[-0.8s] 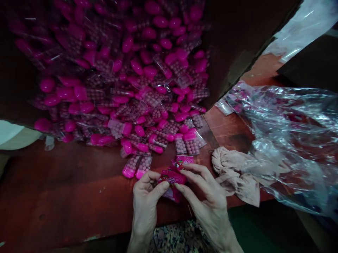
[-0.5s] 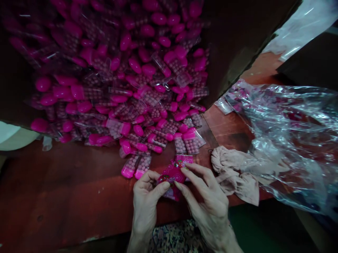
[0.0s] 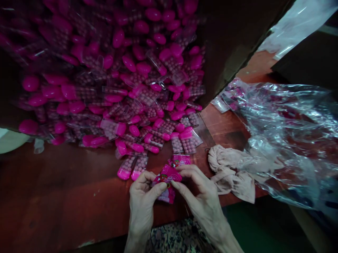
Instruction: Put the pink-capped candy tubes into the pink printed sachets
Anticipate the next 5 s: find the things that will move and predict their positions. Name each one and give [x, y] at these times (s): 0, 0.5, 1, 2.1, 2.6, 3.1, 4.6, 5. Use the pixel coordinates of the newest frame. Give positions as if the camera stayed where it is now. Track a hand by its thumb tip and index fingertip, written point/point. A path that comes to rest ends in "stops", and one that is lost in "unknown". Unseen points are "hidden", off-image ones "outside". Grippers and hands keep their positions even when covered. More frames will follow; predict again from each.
pink printed sachet: [166, 183] [168, 179] [167, 176] [167, 176] [167, 177] [165, 175] [167, 196] [161, 199]
pink printed sachet: [171, 178] [182, 176] [204, 157] [198, 142] [201, 141] [211, 138] [207, 139] [207, 139]
left hand: [165, 182]/[157, 183] [165, 179]/[158, 179] [164, 176]/[157, 177] [163, 176]/[157, 177] [162, 176]/[156, 177] [160, 176]/[155, 175] [161, 188]/[166, 190] [159, 198]/[159, 201]
right hand: [176, 180]/[177, 179] [188, 173]/[191, 175] [211, 160]/[214, 161] [203, 141]/[207, 146] [205, 138]/[208, 145] [217, 137]/[219, 139] [172, 187]/[173, 198] [166, 193]/[166, 203]

